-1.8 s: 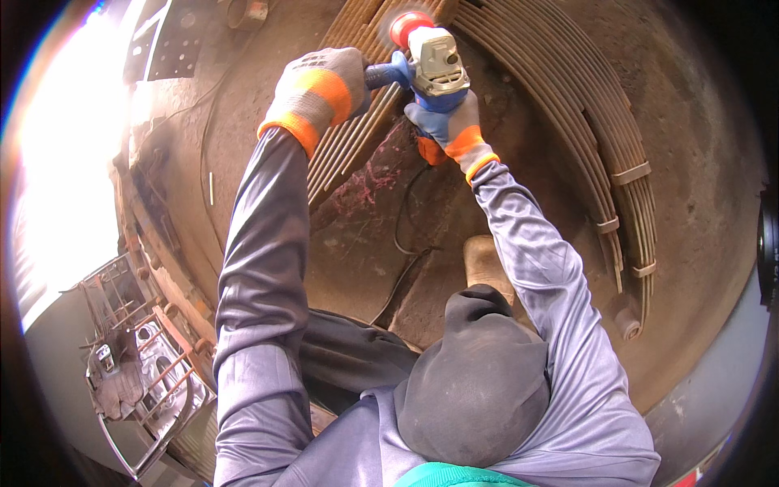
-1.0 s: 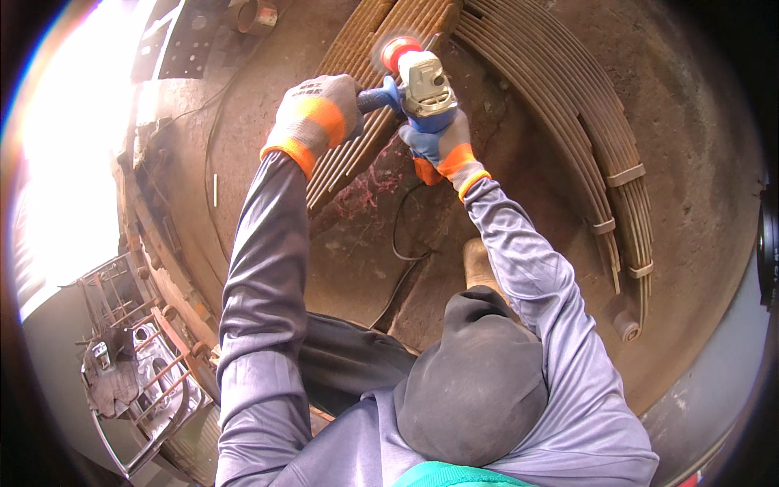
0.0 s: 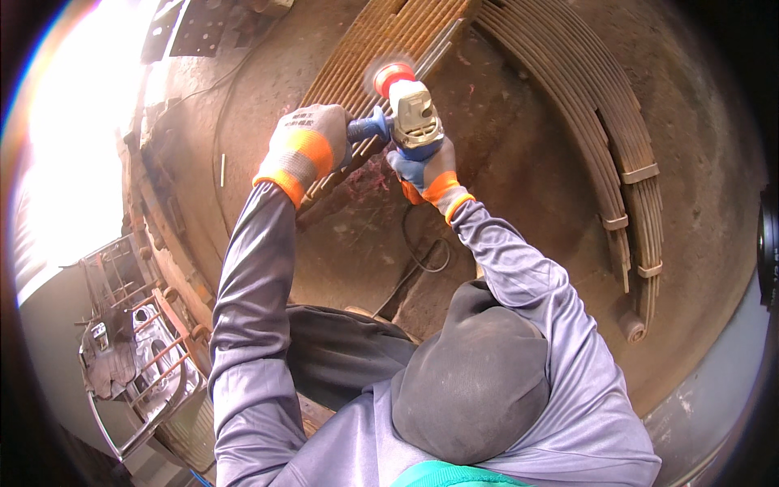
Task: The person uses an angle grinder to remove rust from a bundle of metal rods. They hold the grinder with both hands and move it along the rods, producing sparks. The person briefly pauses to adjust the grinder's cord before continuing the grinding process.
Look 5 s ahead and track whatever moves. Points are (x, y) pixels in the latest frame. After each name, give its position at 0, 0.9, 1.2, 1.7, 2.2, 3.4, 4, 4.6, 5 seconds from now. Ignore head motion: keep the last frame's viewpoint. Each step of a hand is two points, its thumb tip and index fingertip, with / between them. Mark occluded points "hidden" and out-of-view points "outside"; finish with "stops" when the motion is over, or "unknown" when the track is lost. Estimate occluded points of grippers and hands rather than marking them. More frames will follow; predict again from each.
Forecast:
angle grinder with red wire brush: (415, 125) (417, 120) (421, 110) (432, 92) (440, 83) (454, 65) (457, 58) (461, 52) (463, 47)
left hand: (339, 140)/(339, 139) (340, 138)/(336, 136) (343, 123)/(341, 122) (350, 102)/(345, 103) (358, 92)/(353, 91) (373, 70)/(365, 72) (375, 65)/(368, 64) (381, 59)/(373, 58) (383, 53)/(377, 50)
right hand: (387, 152)/(399, 126) (386, 152)/(399, 124) (392, 140)/(406, 113) (400, 124)/(413, 98) (408, 114)/(421, 92) (422, 93)/(433, 82) (424, 88)/(437, 72) (430, 81)/(443, 66) (431, 75)/(445, 62)

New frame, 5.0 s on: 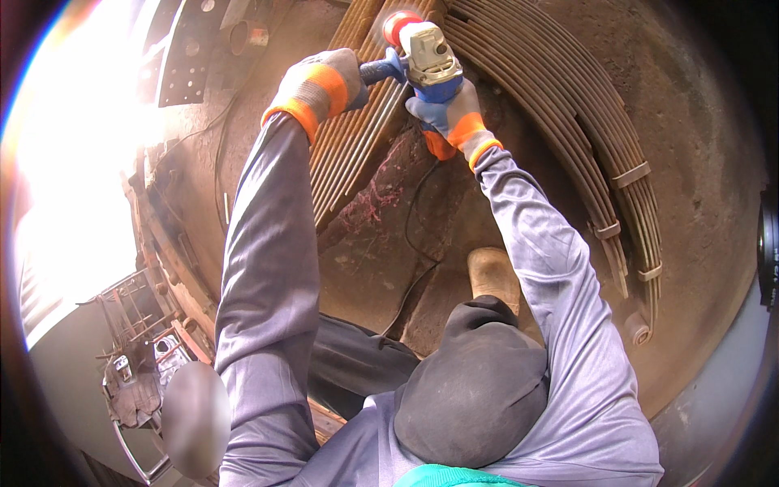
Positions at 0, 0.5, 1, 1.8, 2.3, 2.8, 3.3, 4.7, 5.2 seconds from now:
angle grinder with red wire brush: (432, 67) (435, 64) (435, 60) (454, 62) (297, 121) (350, 164) (362, 198) (387, 162) (383, 164)
left hand: (352, 88)/(348, 85) (356, 87)/(348, 82) (353, 79)/(350, 78) (342, 60)/(357, 44) (212, 165)/(223, 135) (275, 171)/(286, 158) (298, 212)/(297, 207) (323, 185)/(322, 181) (323, 193)/(320, 186)
right hand: (405, 101)/(419, 84) (408, 96)/(420, 80) (412, 89)/(422, 75) (407, 101)/(419, 90) (284, 175)/(288, 153) (321, 187)/(337, 171) (339, 220)/(355, 196) (363, 185)/(376, 164) (359, 187)/(373, 162)

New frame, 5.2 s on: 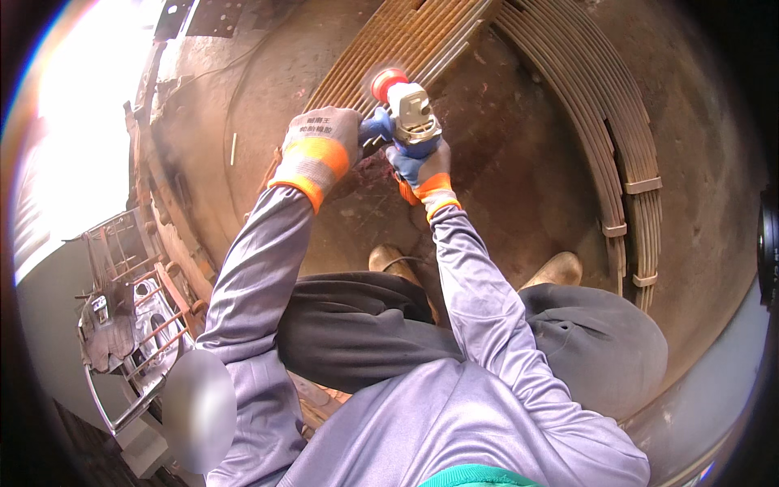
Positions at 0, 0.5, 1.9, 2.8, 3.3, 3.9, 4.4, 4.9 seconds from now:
angle grinder with red wire brush: (415, 125) (417, 122) (430, 104) (438, 90) (440, 84) (446, 77) (447, 72) (453, 66)
left hand: (353, 141)/(350, 134) (355, 140)/(349, 131) (361, 110)/(359, 109) (369, 97)/(365, 93) (375, 90)/(373, 88) (377, 84)/(373, 80) (378, 79)/(374, 76) (383, 73)/(379, 70)
right hand: (386, 144)/(403, 123) (390, 142)/(410, 120) (399, 125)/(420, 104) (406, 111)/(426, 90) (410, 106)/(431, 86) (417, 97)/(438, 76) (420, 93)/(440, 76) (425, 88)/(443, 70)

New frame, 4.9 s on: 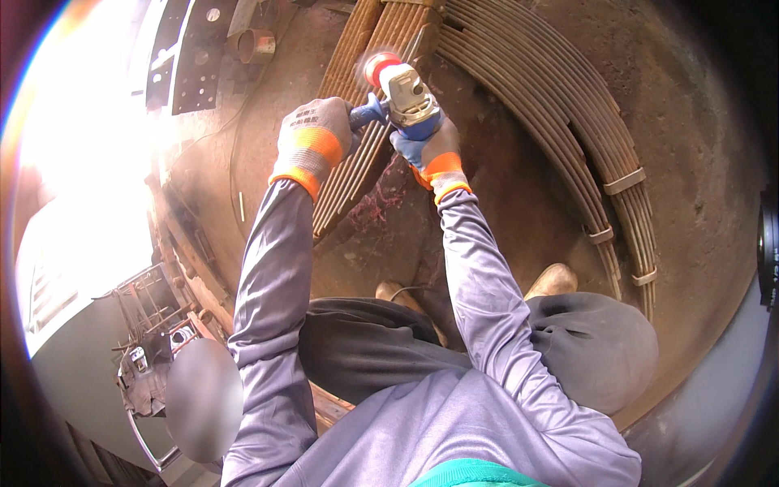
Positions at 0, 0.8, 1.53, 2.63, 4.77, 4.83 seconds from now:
angle grinder with red wire brush: (411, 105) (414, 93) (419, 86) (423, 72) (429, 55) (439, 52)
left hand: (345, 132)/(343, 128) (354, 121)/(352, 114) (361, 109)/(353, 105) (364, 94)/(357, 90) (374, 66)/(368, 57) (376, 66)/(371, 58)
right hand: (392, 131)/(407, 107) (396, 119)/(410, 98) (400, 108)/(413, 91) (402, 94)/(419, 76) (414, 78)/(428, 58) (418, 76)/(431, 57)

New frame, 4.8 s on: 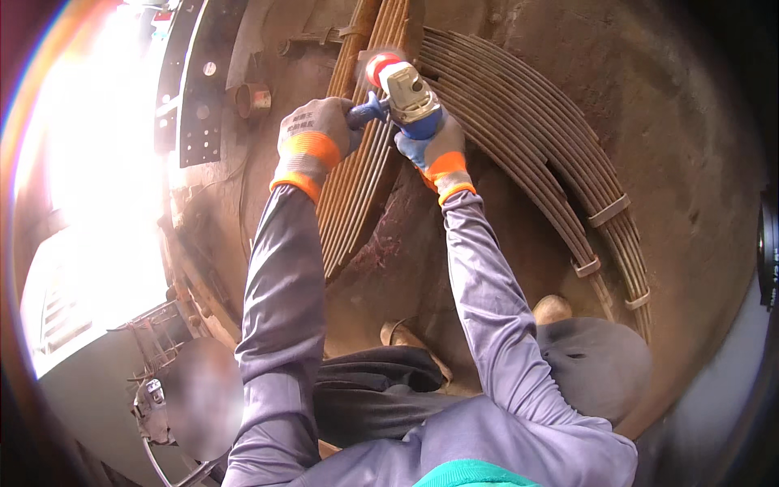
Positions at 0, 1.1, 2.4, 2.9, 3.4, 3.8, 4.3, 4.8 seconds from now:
angle grinder with red wire brush: (413, 103) (363, 251) (365, 242) (366, 231) (368, 224) (370, 214) (370, 206) (372, 196)
left hand: (354, 127)/(350, 118) (318, 285)/(308, 271) (318, 266)/(316, 263) (321, 258)/(318, 251) (323, 254)/(322, 247) (324, 244)/(324, 239) (323, 237)/(322, 231) (326, 233)/(325, 222)
right hand: (396, 129)/(407, 107) (354, 268)/(362, 239) (351, 269)/(355, 246) (353, 256)/(358, 232) (354, 248)/(361, 221) (355, 240)/(362, 212) (359, 230)/(363, 206) (361, 220)/(368, 195)

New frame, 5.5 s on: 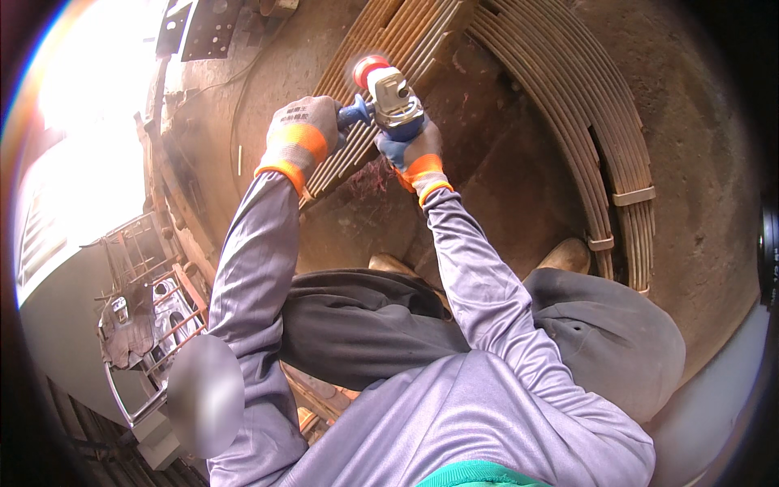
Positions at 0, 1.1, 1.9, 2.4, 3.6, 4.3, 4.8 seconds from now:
angle grinder with red wire brush: (397, 108) (397, 101) (404, 89) (408, 84) (409, 79) (414, 75) (418, 69)
left hand: (335, 130)/(335, 121) (333, 120)/(332, 112) (341, 105)/(335, 101) (343, 100)/(337, 97) (349, 98)/(342, 91) (352, 92)/(343, 87) (353, 88)/(344, 82)
right hand: (378, 132)/(390, 111) (375, 126)/(389, 108) (384, 113)/(397, 96) (388, 109)/(402, 92) (390, 106)/(404, 91) (393, 100)/(407, 84) (396, 96)/(410, 80)

